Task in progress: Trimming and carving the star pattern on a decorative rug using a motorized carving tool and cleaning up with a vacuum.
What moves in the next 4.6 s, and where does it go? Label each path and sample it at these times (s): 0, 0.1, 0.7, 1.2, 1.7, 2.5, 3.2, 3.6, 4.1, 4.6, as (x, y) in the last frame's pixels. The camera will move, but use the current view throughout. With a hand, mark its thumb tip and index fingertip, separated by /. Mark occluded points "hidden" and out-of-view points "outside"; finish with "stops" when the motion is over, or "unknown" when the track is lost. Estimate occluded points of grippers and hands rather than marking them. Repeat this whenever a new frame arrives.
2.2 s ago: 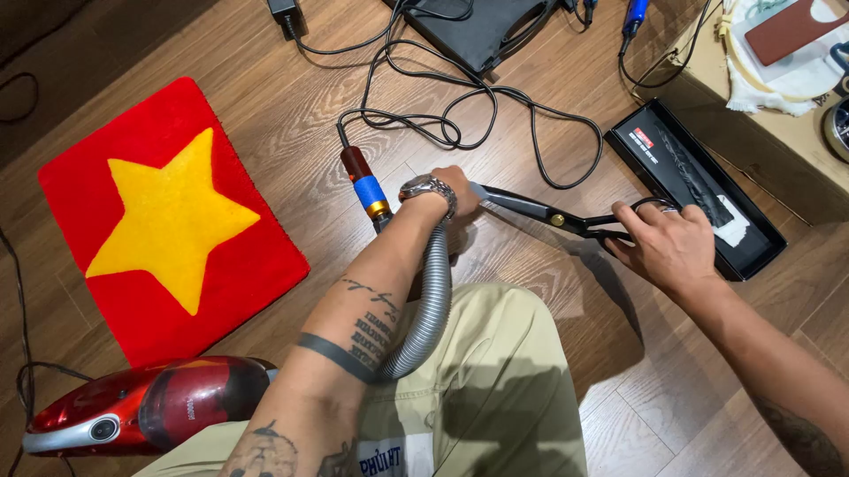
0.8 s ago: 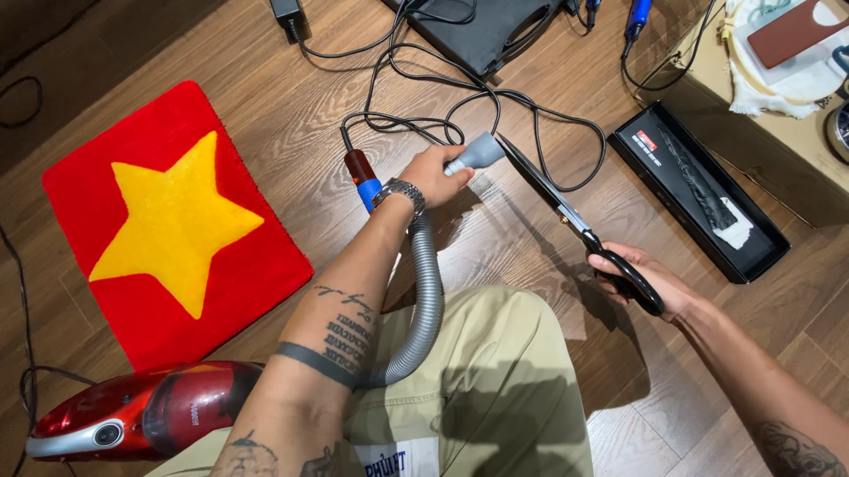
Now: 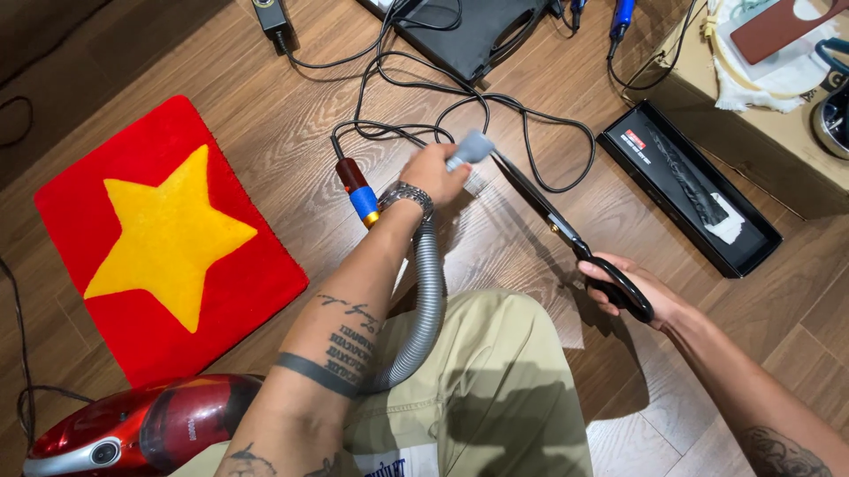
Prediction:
large black scissors: (568, 233) (573, 235) (654, 188) (687, 185) (688, 207) hidden hidden hidden hidden hidden
red handheld vacuum with grey hose: (162, 423) (163, 422) (166, 416) (168, 421) (152, 435) (229, 410) outside outside outside outside
left hand: (467, 172)/(461, 154) (464, 169)/(456, 150) (471, 205)/(456, 185) (491, 213)/(491, 206) (467, 227)/(454, 203) outside outside outside outside (236, 269)/(205, 249)
right hand: (588, 266)/(580, 275) (592, 266)/(588, 278) (661, 221)/(683, 219) (716, 222)/(743, 206) (487, 197)/(477, 222) (342, 257)/(356, 231) (248, 217)/(257, 228) (240, 218)/(266, 220) (349, 215)/(361, 198) (368, 226)/(394, 201)

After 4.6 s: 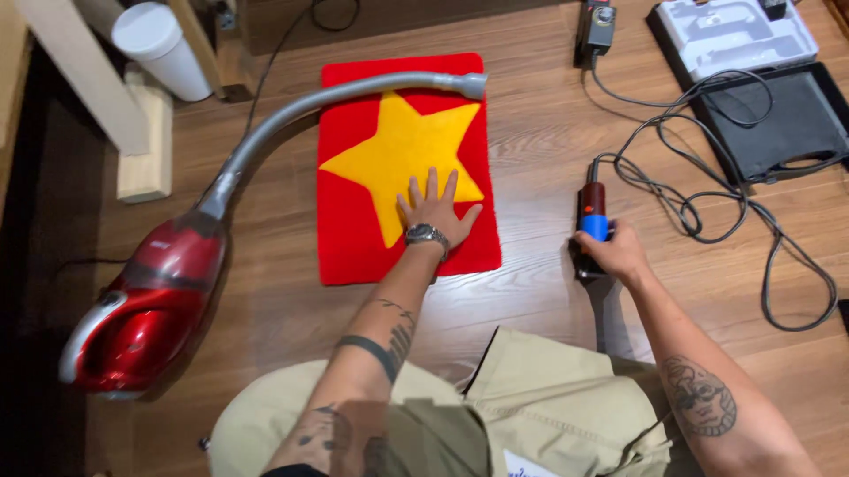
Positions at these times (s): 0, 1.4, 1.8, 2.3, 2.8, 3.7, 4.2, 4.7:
maroon and blue electric rug carver: (592, 225) (542, 159) (531, 155) (533, 156) (535, 165) (534, 164) (530, 165) (527, 165)
red rug with yellow star: (406, 163) (406, 163) (406, 163) (406, 163) (399, 142) (410, 144) stops
left hand: (475, 205)/(452, 174) (487, 246)/(484, 203) (486, 224)/(479, 185) (484, 254)/(478, 204) (469, 233)/(471, 221) (453, 232)/(453, 234) stops
right hand: (579, 237)/(605, 229) (560, 136)/(539, 158) (520, 148)/(526, 155) (527, 147)/(531, 157) (529, 155)/(532, 166) (520, 155)/(528, 168) stops

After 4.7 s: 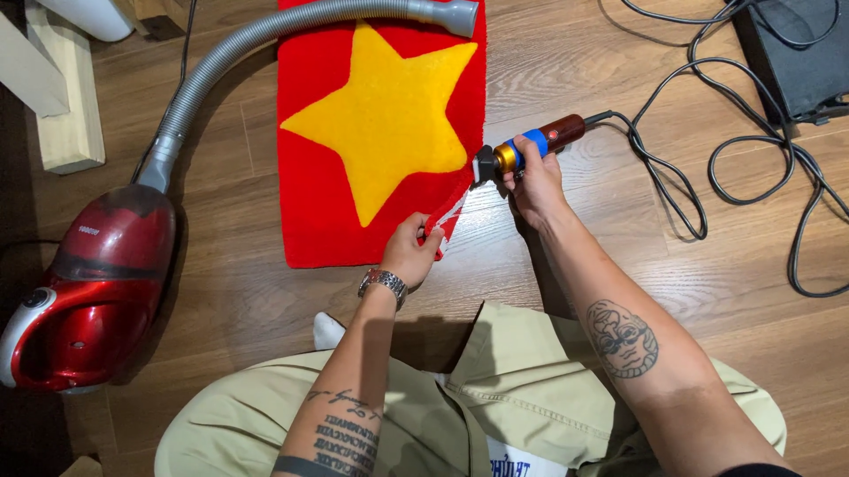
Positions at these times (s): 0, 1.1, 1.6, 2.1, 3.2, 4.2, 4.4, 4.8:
maroon and blue electric rug carver: (531, 146) (525, 147) (525, 155) (531, 154) (532, 163) stops
right hand: (518, 132)/(527, 144) (511, 135)/(521, 148) (507, 146)/(520, 156) (513, 142)/(528, 153) (514, 148)/(532, 160) stops

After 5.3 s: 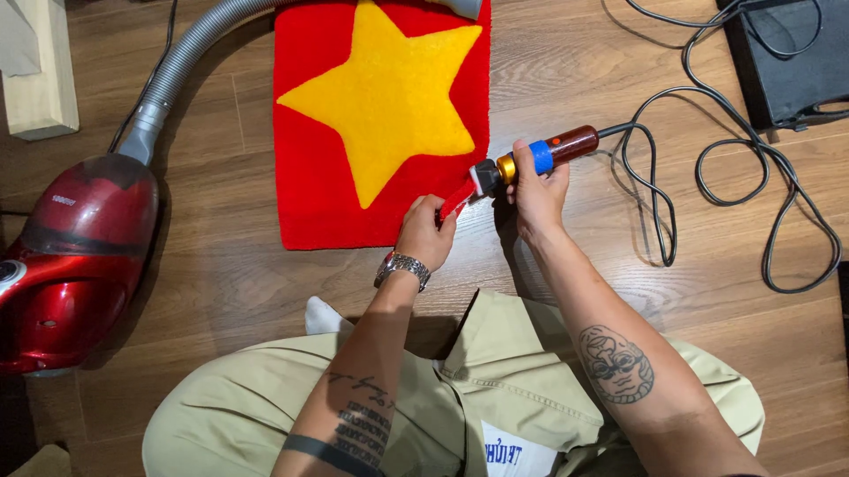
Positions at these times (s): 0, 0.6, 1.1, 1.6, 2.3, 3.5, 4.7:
maroon and blue electric rug carver: (536, 158) (530, 166) (533, 170) (521, 177) (524, 180) (554, 181) (544, 181)
right hand: (519, 137)/(537, 152) (513, 148)/(532, 161) (518, 153)/(537, 165) (503, 161)/(524, 173) (506, 166)/(531, 174) (548, 162)/(553, 179) (540, 160)/(541, 180)

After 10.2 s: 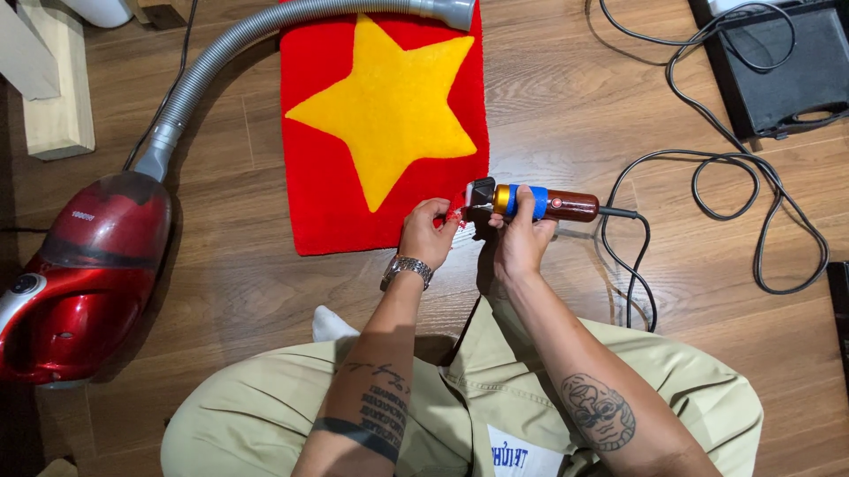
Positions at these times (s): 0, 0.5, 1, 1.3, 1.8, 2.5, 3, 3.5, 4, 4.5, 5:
maroon and blue electric rug carver: (533, 201) (531, 204) (530, 204) (556, 195) (566, 198) (576, 196) (568, 179) (564, 179) (551, 171) (571, 168) (569, 166)
red rug with yellow star: (385, 110) (383, 109) (383, 109) (379, 105) (363, 98) (366, 98) (371, 96) (366, 95) (365, 91) (366, 100) (366, 100)
left hand: (455, 221)/(448, 213) (455, 221)/(447, 213) (455, 221)/(448, 213) (452, 218)/(445, 210) (427, 239)/(424, 213) (446, 196)/(438, 176) (440, 195)/(435, 162) (443, 204)/(429, 163) (441, 196)/(431, 159) (400, 175)/(389, 179) (334, 158)/(344, 141)
right hand: (525, 183)/(531, 195) (520, 187)/(533, 199) (518, 189)/(534, 198) (558, 181)/(559, 195) (598, 175)/(570, 192) (610, 166)/(581, 187) (598, 157)/(576, 178) (594, 158)/(572, 176) (580, 149)/(560, 168) (556, 154)/(575, 170) (533, 116)/(576, 128)

